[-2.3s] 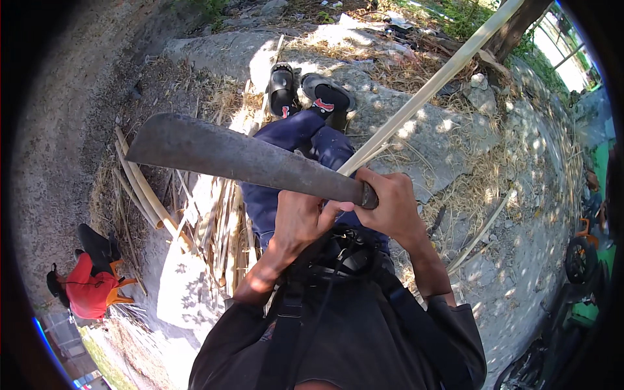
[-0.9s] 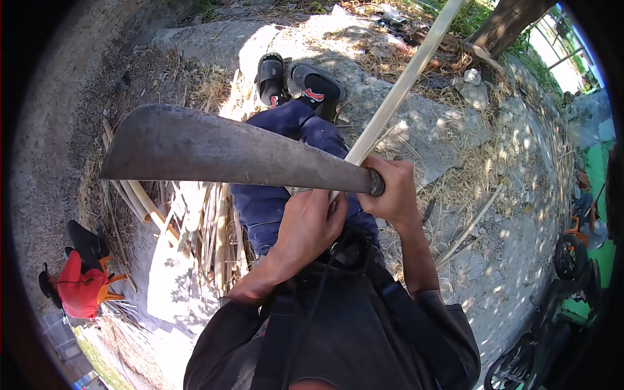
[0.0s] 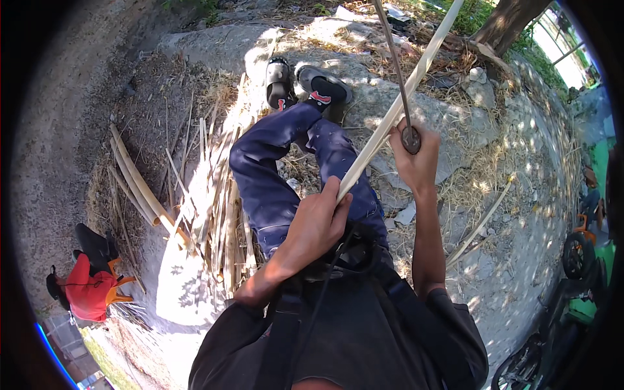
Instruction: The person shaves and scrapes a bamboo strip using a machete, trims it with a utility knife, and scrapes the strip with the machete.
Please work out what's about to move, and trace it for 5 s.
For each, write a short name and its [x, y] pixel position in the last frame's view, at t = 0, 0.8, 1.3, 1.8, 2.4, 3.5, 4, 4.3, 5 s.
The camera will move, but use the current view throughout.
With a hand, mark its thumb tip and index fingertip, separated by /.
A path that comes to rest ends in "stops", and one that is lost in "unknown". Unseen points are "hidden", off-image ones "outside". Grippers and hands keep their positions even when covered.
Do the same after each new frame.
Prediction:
machete: [398, 70] [383, 77] [389, 85] [386, 85] [385, 80] [357, 111] [352, 116] [364, 110] [373, 107]
long pale bamboo strip: [398, 105] [403, 107] [451, 122] [454, 124] [442, 119] [428, 127] [431, 132] [423, 105] [426, 101]
left hand: [348, 199]/[337, 197] [338, 192]/[339, 193] [353, 213]/[340, 196] [361, 216]/[346, 202] [356, 210]/[340, 200] [350, 207]/[331, 199] [347, 204]/[329, 192] [352, 200]/[337, 192] [353, 199]/[337, 186]
right hand: [392, 129]/[395, 132] [432, 148]/[399, 180] [442, 172]/[408, 209] [432, 185]/[403, 220] [427, 178]/[397, 212] [406, 172]/[392, 215] [402, 169]/[388, 211] [403, 163]/[382, 205] [404, 165]/[377, 206]

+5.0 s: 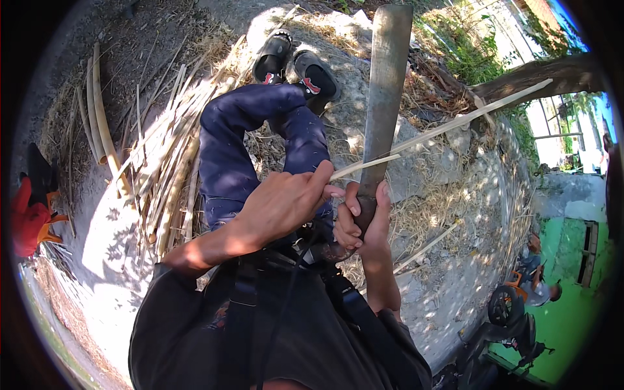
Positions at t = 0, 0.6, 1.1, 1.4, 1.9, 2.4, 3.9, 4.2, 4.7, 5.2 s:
machete: [382, 117] [410, 104] [507, 131] [477, 124] [365, 100] [270, 109] [256, 138] [253, 143] [297, 100] [386, 124]
long pale bamboo strip: [434, 132] [436, 130] [429, 154] [398, 95] [398, 116] [392, 120] [390, 128] [387, 126] [387, 122] [404, 121]
left hand: [331, 196]/[319, 179] [344, 193]/[340, 191] [330, 218]/[327, 207] [327, 181]/[321, 171] [339, 192]/[331, 182] [348, 213]/[337, 187] [348, 210]/[345, 190] [345, 209]/[343, 189] [338, 203]/[329, 194] [349, 179]/[336, 179]
right hand: [391, 180]/[352, 210] [400, 197]/[370, 209] [440, 222]/[428, 217] [411, 207]/[411, 201] [352, 200]/[368, 197] [348, 202]/[365, 190] [345, 192]/[358, 189] [344, 189]/[358, 186] [344, 192]/[357, 188] [364, 202]/[368, 203]

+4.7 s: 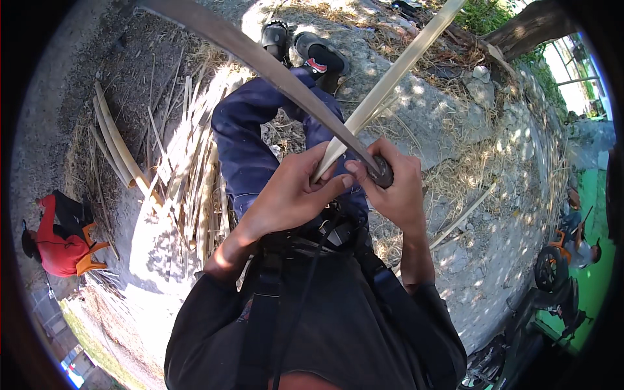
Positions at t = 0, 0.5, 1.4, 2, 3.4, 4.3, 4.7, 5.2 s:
machete: [288, 83] [393, 87] [392, 105] [359, 81] [331, 88] [377, 76] [359, 92] [325, 137]
long pale bamboo strip: [388, 83] [410, 79] [381, 77] [390, 84] [400, 99] [405, 104] [404, 107] [408, 145]
left hand: [351, 181]/[342, 172] [363, 153]/[350, 154] [333, 89]/[332, 83] [346, 111]/[356, 102] [336, 146]/[367, 129] [388, 202]/[395, 163] [387, 196]/[366, 198] [402, 264]/[368, 256]
right hand: [359, 168]/[372, 161] [385, 175]/[391, 175] [375, 160]/[378, 164] [358, 140]/[366, 145] [363, 168]/[373, 170] [382, 174]/[394, 177] [379, 183]/[390, 183] [380, 213]/[389, 207]

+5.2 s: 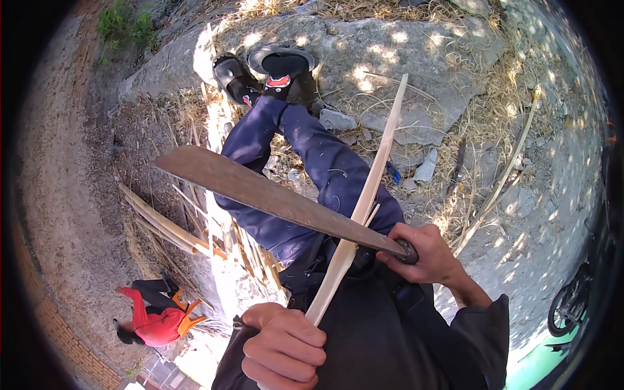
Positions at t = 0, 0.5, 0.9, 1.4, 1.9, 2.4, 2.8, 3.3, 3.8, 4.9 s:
machete: [288, 205] [285, 227] [282, 227] [277, 207] [263, 107] [245, 62] [252, 102] [259, 103] [249, 135] [236, 158]
long pale bamboo strip: [366, 200] [362, 203] [369, 201] [365, 195] [328, 169] [294, 164] [307, 188] [306, 183] [312, 171] [315, 176]
left hand: outside/[316, 366] outside/[326, 352] outside/[335, 355] outside/[322, 351] [118, 342]/[213, 324] [65, 322]/[162, 305] [185, 386]/[265, 337] outside/[278, 340] [192, 380]/[270, 340] [206, 387]/[279, 340]
right hand: [380, 260]/[389, 248] [382, 264]/[387, 246] [380, 265]/[385, 247] [370, 256]/[379, 243] [352, 195]/[357, 218] [350, 158]/[350, 193] [349, 202]/[354, 218] [369, 220]/[359, 221] [350, 220]/[351, 219] [338, 232]/[350, 221]

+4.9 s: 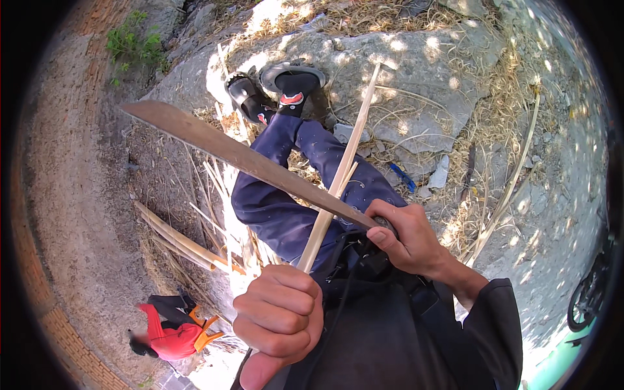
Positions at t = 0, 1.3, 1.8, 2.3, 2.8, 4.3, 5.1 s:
machete: [263, 170] [258, 200] [273, 179] [284, 162] [276, 165] [300, 137] [269, 210]
long pale bamboo strip: [339, 180] [351, 178] [350, 174] [350, 173] [353, 172] [350, 195] [351, 190]
left hand: [235, 383]/[308, 336] [269, 386]/[333, 341] [252, 383]/[324, 341] [241, 380]/[317, 340] [241, 381]/[317, 341] [350, 383]/[333, 341] [318, 385]/[342, 341]
right hand: [361, 233]/[371, 225] [367, 242]/[374, 226] [365, 238]/[372, 223] [363, 229]/[370, 213] [366, 225]/[374, 212] [374, 222]/[384, 217] [376, 246]/[380, 229]

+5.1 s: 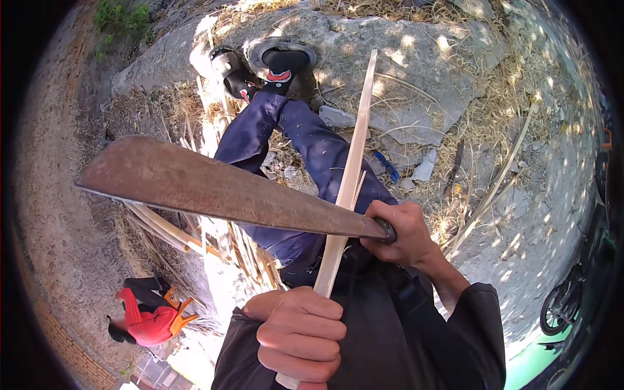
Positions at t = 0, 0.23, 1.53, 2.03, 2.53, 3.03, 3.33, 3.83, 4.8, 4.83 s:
machete: [249, 199] [239, 221] [242, 213] [237, 196] [247, 174] [247, 165] [247, 167] [275, 130] [244, 181] [244, 178]
long pale bamboo strip: [348, 187] [348, 188] [350, 187] [346, 186] [349, 178] [340, 176] [339, 173] [337, 171] [347, 177] [349, 175]
left hand: outside/[331, 350] outside/[329, 351] outside/[328, 350] outside/[323, 349] outside/[317, 352] outside/[298, 353] [219, 386]/[293, 351] [217, 385]/[291, 350] outside/[305, 349] outside/[306, 349]
right hand: [363, 243]/[369, 226] [361, 245]/[368, 230] [361, 243]/[367, 226] [354, 241]/[360, 226] [352, 230]/[361, 215] [345, 229]/[356, 212] [348, 224]/[355, 206] [351, 206]/[356, 188] [350, 223]/[357, 212] [351, 217]/[358, 204]

